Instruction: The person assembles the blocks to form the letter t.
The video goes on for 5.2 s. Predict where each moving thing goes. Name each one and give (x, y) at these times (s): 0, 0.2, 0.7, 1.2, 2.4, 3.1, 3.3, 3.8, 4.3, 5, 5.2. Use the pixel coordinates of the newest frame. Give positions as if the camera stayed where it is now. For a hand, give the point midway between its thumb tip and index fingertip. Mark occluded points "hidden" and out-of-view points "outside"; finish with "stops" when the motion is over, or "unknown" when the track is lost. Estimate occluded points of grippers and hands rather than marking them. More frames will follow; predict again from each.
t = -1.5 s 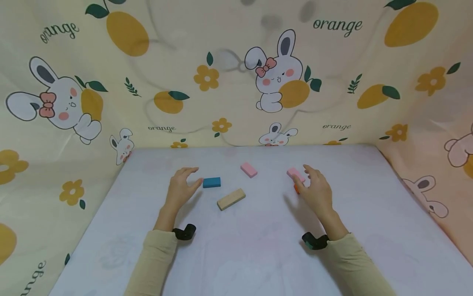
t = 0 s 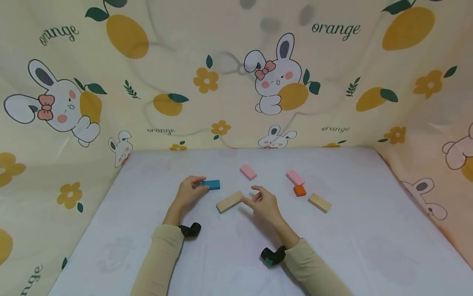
long natural wooden block: (230, 201) (230, 201) (230, 201) (230, 201) (232, 202) (238, 207) (240, 208) (246, 210) (252, 214) stops
right hand: (253, 192) (249, 194) (244, 197) (240, 202) (241, 204) (246, 207) (248, 209) (254, 209) (260, 213) stops

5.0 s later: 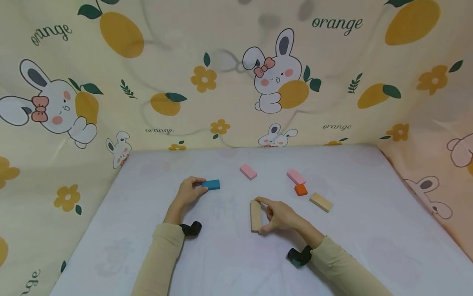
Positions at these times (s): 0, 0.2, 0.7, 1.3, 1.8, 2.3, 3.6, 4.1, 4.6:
blue block: (211, 185) (211, 185) (211, 185) (211, 185) (211, 185) (218, 184) (231, 189) (235, 190) (239, 192)
left hand: (213, 184) (212, 184) (212, 184) (213, 185) (214, 185) (222, 185) (234, 189) (238, 190) (242, 192)

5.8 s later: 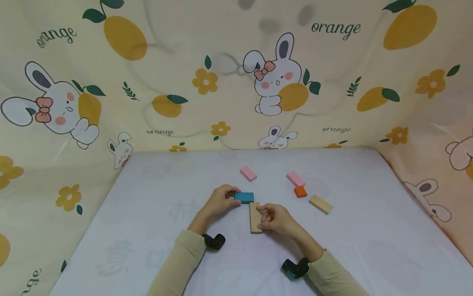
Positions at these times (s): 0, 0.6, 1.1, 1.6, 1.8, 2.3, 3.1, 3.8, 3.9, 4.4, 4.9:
left hand: (247, 197) (248, 198) (247, 199) (246, 197) (247, 197) (253, 204) (262, 214) stops
right hand: (263, 217) (263, 217) (263, 217) (264, 216) (267, 214) (276, 207) (294, 194) (302, 182) (304, 180) stops

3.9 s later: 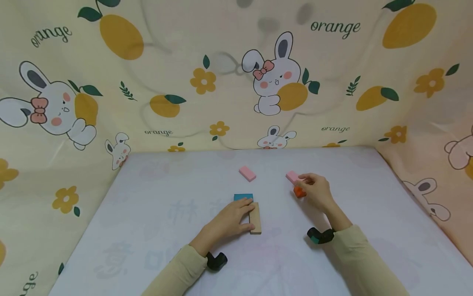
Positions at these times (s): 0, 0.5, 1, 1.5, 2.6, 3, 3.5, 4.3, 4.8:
pink block: (293, 177) (293, 177) (293, 177) (295, 178) (294, 177) (292, 176) (287, 178) (279, 181) (277, 183)
right hand: (303, 180) (307, 177) (305, 178) (304, 182) (305, 179) (303, 179) (298, 180) (290, 182) (287, 184)

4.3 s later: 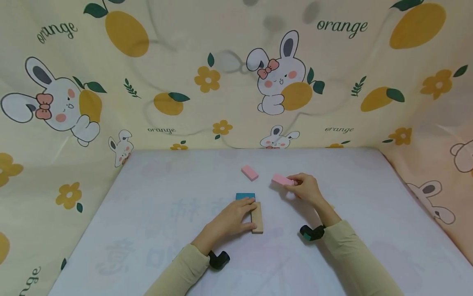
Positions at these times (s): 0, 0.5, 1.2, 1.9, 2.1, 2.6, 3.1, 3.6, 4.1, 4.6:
pink block: (282, 181) (280, 183) (275, 187) (268, 193) (268, 193) (267, 194) stops
right hand: (293, 183) (290, 184) (284, 189) (278, 192) (278, 193) (277, 195) (276, 195) stops

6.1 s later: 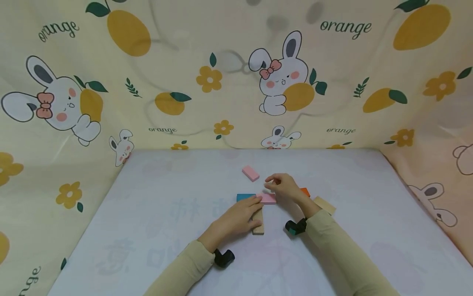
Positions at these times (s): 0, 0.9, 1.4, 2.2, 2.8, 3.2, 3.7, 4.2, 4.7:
right hand: (272, 184) (266, 178) (263, 179) (257, 173) (257, 174) (258, 175) (258, 176) (260, 178) (261, 179)

